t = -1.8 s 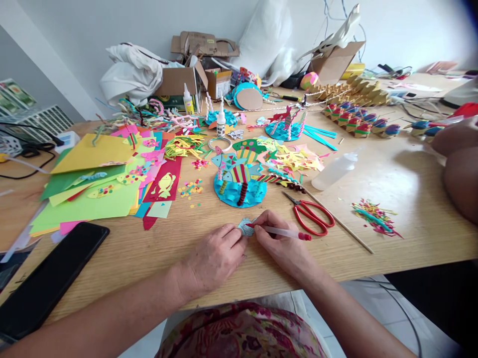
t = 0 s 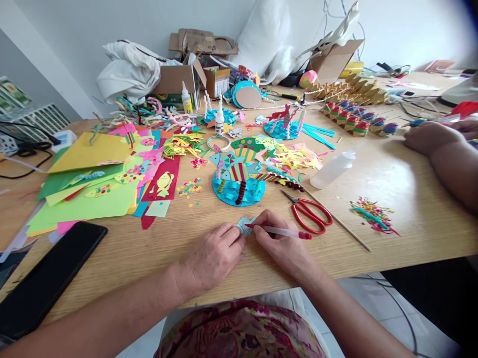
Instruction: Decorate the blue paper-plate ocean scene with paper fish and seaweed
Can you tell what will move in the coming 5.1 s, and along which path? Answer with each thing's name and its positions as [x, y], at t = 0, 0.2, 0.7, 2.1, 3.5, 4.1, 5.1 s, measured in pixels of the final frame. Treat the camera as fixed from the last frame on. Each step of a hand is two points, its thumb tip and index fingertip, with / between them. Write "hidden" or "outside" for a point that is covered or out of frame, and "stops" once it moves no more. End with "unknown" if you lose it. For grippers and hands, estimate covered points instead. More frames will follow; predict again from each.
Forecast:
left hand: [241, 250]/[244, 247] [241, 250]/[245, 247] [241, 250]/[244, 247] [241, 250]/[247, 243] [241, 249]/[248, 242] [241, 249]/[247, 243] [243, 253]/[250, 236]

